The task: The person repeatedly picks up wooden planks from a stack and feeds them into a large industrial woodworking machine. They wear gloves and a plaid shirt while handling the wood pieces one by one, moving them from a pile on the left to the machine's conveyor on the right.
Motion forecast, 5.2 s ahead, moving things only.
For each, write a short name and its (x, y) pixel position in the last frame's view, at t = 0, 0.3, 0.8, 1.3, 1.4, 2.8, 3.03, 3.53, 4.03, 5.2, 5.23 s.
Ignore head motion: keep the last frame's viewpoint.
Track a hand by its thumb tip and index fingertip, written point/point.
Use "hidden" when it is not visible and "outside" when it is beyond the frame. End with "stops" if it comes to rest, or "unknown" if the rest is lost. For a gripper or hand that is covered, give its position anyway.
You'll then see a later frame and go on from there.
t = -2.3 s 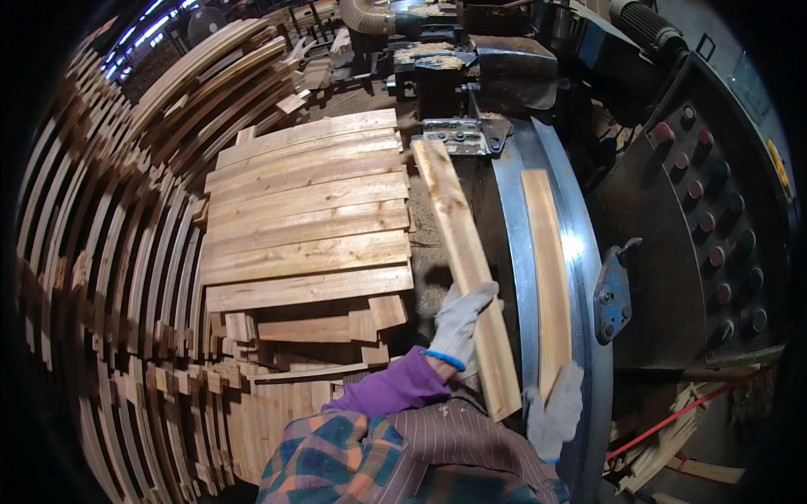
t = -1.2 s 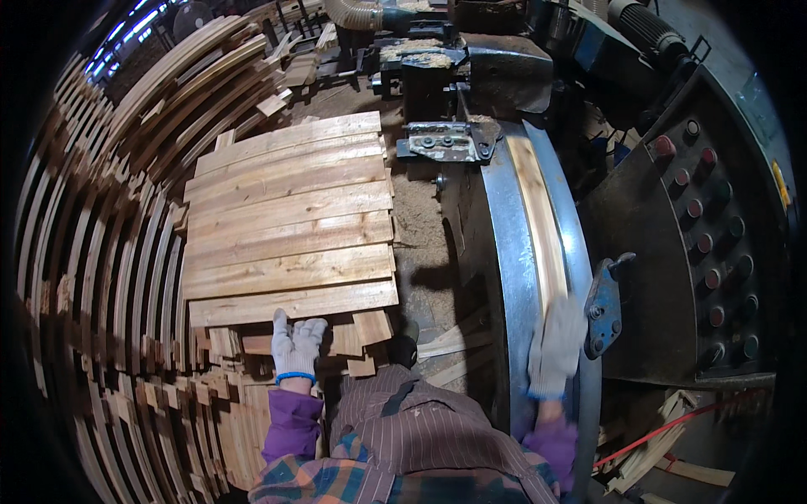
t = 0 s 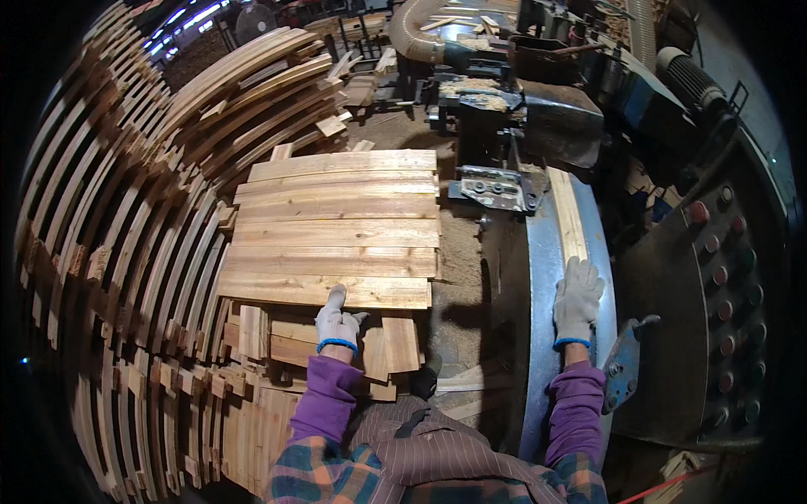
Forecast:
wooden plank: hidden (288, 333) (548, 346) (578, 225) (555, 214) hidden hidden hidden hidden hidden hidden
wooden plank: (325, 292) (289, 323) (487, 310) (444, 270) (432, 266) (557, 182) hidden hidden hidden hidden hidden
wooden plank: hidden hidden hidden hidden hidden (527, 322) (569, 310) (559, 216) hidden hidden hidden
wooden plank: (328, 262) (328, 262) (328, 262) (328, 262) (328, 262) (521, 307) (516, 326) (458, 284) (575, 302) hidden hidden
wooden plank: (334, 233) (334, 233) (334, 233) (334, 233) (334, 233) (334, 233) (334, 233) (334, 233) (334, 233) (488, 310) (485, 307)
left hand: (336, 288)/(337, 291) (297, 334)/(299, 321) (495, 351)/(502, 337) (462, 318)/(456, 297) (445, 313)/(459, 296) (525, 347)/(534, 337) (522, 336)/(526, 328) (472, 299)/(483, 294) (361, 250)/(358, 253) (503, 318)/(502, 305) (500, 316)/(499, 304)
right hand: (569, 278)/(575, 269) (485, 288)/(493, 252) (520, 451)/(562, 423) (556, 258)/(578, 238) (523, 303)/(541, 264) (520, 443)/(558, 409) (542, 411)/(577, 386) (550, 297)/(563, 271) (552, 405)/(574, 383) (561, 351)/(576, 328) (564, 331)/(578, 307)

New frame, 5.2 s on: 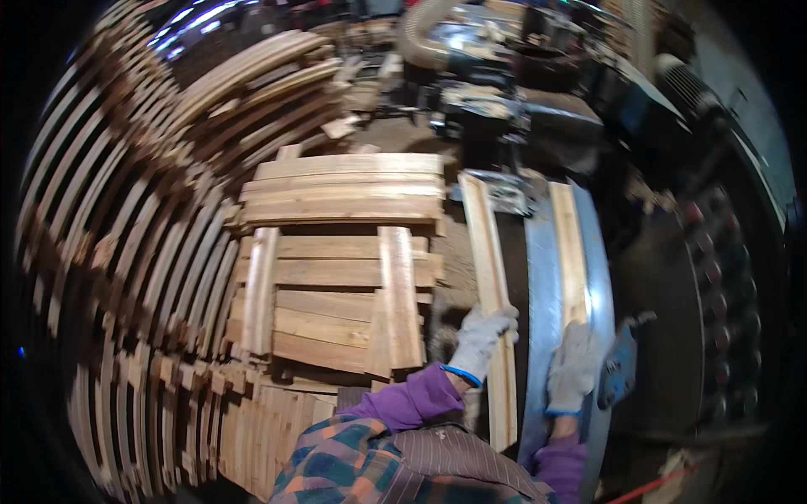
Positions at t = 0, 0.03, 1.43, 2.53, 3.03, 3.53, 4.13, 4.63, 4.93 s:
wooden plank: (492, 309) (489, 305) (572, 218) hidden hidden hidden hidden hidden hidden
wooden plank: hidden hidden (355, 260) (561, 207) hidden hidden hidden hidden hidden
wooden plank: (342, 208) (342, 208) (359, 252) (487, 262) (572, 247) (573, 222) hidden hidden hidden
wooden plank: hidden hidden hidden hidden hidden (364, 240) (588, 292) (580, 215) (580, 215)
wooden plank: (343, 185) (343, 185) (343, 185) (343, 185) (348, 183) (368, 228) (504, 298) (473, 258) (560, 329)
left hand: (506, 317)/(506, 305) (503, 315)/(503, 304) (360, 261)/(351, 240) (492, 294)/(503, 282) (352, 179)/(348, 189) (367, 245)/(379, 234) (483, 292)/(506, 298) (479, 251)/(489, 246) (495, 276)/(492, 277)
right hand: (561, 353)/(577, 330) (565, 333)/(579, 309) (519, 272)/(536, 244) (528, 358)/(554, 310) (565, 343)/(577, 323) (542, 267)/(554, 247) (555, 386)/(573, 361) (548, 300)/(562, 272) (533, 450)/(568, 419)

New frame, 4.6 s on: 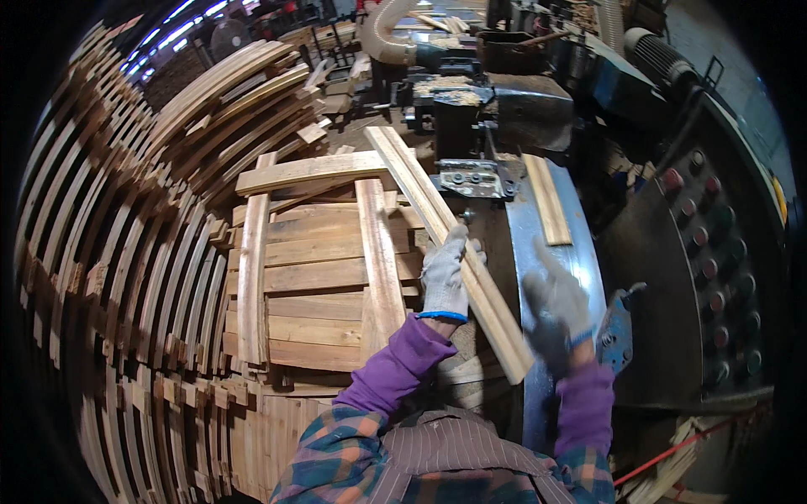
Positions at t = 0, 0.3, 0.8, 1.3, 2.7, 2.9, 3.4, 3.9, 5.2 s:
wooden plank: (450, 246) (548, 308) (543, 198) (537, 173) hidden hidden hidden hidden hidden
wooden plank: (322, 169) (322, 169) (326, 169) (381, 236) (554, 273) (544, 210) (541, 183) hidden hidden
wooden plank: hidden hidden hidden hidden hidden hidden (435, 218) (563, 254) hidden
wooden plank: (381, 258) (381, 258) (381, 258) (381, 258) (378, 248) (380, 234) (419, 223) (451, 279) (539, 193)
wooden plank: (252, 265) (252, 265) (252, 265) (252, 265) (252, 265) (252, 265) (252, 265) (252, 265) (252, 245)
left hand: (459, 239)/(470, 232) (478, 261)/(476, 263) (320, 161)/(317, 168) (420, 274)/(427, 261) (415, 285)/(365, 259) (405, 299)/(366, 261) (469, 306)/(455, 270) (467, 336)/(466, 303) (273, 311)/(243, 291)
right hand: (535, 280)/(547, 250) (538, 432)/(570, 397) (556, 271)/(564, 244) (490, 360)/(506, 301) (549, 389)/(568, 363) (554, 285)/(563, 270) (479, 367)/(496, 308) (552, 344)/(578, 317) (550, 242)/(561, 219)

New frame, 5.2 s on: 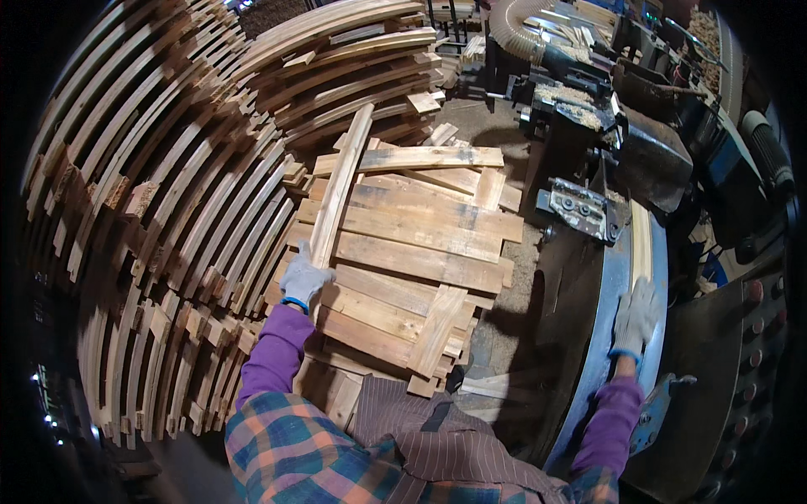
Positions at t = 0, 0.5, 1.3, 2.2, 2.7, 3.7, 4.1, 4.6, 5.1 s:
wooden plank: (338, 208) (554, 282) (642, 262) hidden hidden hidden hidden hidden hidden
wooden plank: (333, 202) (554, 312) (518, 266) (642, 302) (652, 312) (652, 237) hidden hidden hidden
wooden plank: (401, 258) (401, 258) (401, 258) (408, 252) (393, 277) (593, 315) (607, 368) (641, 277) (651, 238)
dark-stained wooden plank: (410, 159) (410, 159) (410, 159) (410, 159) (410, 159) (410, 159) (410, 159) (421, 156) (449, 176)
left hand: (334, 276)/(306, 244) (541, 398)/(551, 387) (532, 339)/(528, 321) (401, 259)/(394, 246) (374, 286)/(374, 284) (577, 342)/(577, 343) (600, 390)/(597, 381) (405, 180)/(399, 147) (452, 192)/(454, 184)
right hand: (627, 299)/(645, 280) (525, 435)/(553, 398) (613, 308)/(634, 288) (597, 388)/(611, 371) (588, 418)/(609, 398) (549, 449)/(589, 417) (540, 488)/(579, 472) (612, 368)/(643, 352) (537, 330)/(571, 278)

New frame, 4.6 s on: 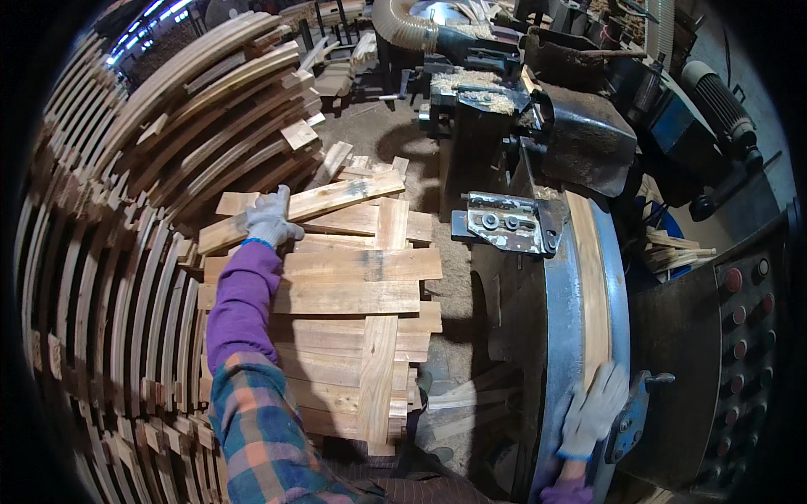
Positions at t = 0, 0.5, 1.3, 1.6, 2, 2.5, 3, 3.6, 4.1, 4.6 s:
wooden plank: (593, 290) (605, 267) hidden hidden hidden hidden hidden hidden hidden hidden
dark-stained wooden plank: (303, 207) (312, 269) (590, 268) (596, 260) hidden hidden hidden hidden hidden hidden
wooden plank: (315, 297) (315, 297) (309, 291) (307, 305) (537, 406) (586, 260) (596, 258) hidden hidden hidden
dark-stained wooden plank: (328, 266) (328, 266) (328, 266) (328, 266) (328, 266) (319, 274) (521, 374) (598, 283) (592, 261) hidden
wooden plank: (382, 328) (382, 328) (382, 328) (382, 328) (382, 328) (382, 328) (382, 328) (383, 317) (570, 418) (589, 284)
wooden plank: (235, 319) (235, 319) (235, 319) (235, 319) (235, 319) (235, 319) (235, 319) (235, 319) (235, 319) (233, 301)
left hand: (296, 234)/(281, 196) (331, 276)/(335, 256) (295, 289)/(295, 292) (296, 300)/(297, 294) (481, 378)/(483, 360) (308, 295)/(291, 252) (495, 371)/(513, 357) (394, 340)/(358, 307) (476, 396)/(491, 368) (250, 343)/(217, 328)
right hand: (577, 383)/(609, 361) (478, 404)/(508, 329) (578, 327)/(589, 313) (534, 324)/(547, 302) (531, 497)/(559, 470) (581, 307)/(590, 288) (499, 494)/(536, 447) (583, 327)/(593, 311) outside/(568, 469) (573, 339)/(585, 325)

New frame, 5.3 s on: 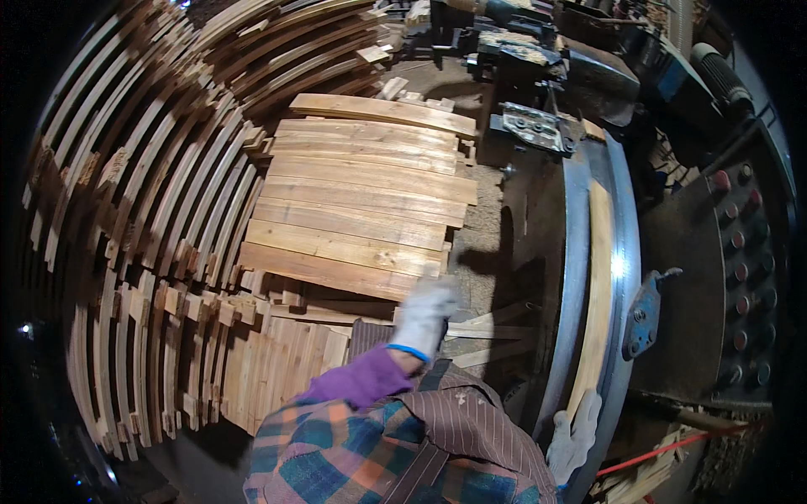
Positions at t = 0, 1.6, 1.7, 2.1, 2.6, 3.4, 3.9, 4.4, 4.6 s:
wooden plank: (330, 272) (613, 172) (616, 173) (592, 130) hidden hidden hidden hidden hidden
wooden plank: hidden (466, 235) (467, 235) (577, 265) (603, 177) hidden hidden hidden hidden
wooden plank: hidden hidden hidden hidden hidden (606, 264) (596, 157) hidden hidden
wooden plank: (343, 248) (343, 248) (343, 248) (343, 248) (339, 251) (547, 269) (490, 201) (603, 249) (596, 182)
left hand: (438, 296)/(440, 276) (477, 255)/(479, 239) (477, 252)/(481, 238) (527, 294)/(533, 285) (356, 257)/(355, 253) (545, 287)/(547, 282) (489, 241)/(505, 234) (349, 240)/(347, 242) (340, 227)/(343, 237)
right hand: (562, 413)/(589, 390) (600, 208)/(613, 204) (600, 204)/(615, 202) (551, 388)/(583, 360) (597, 218)/(602, 203) (563, 361)/(591, 342) (562, 237)/(579, 212) (575, 346)/(592, 324) (590, 250)/(596, 234)

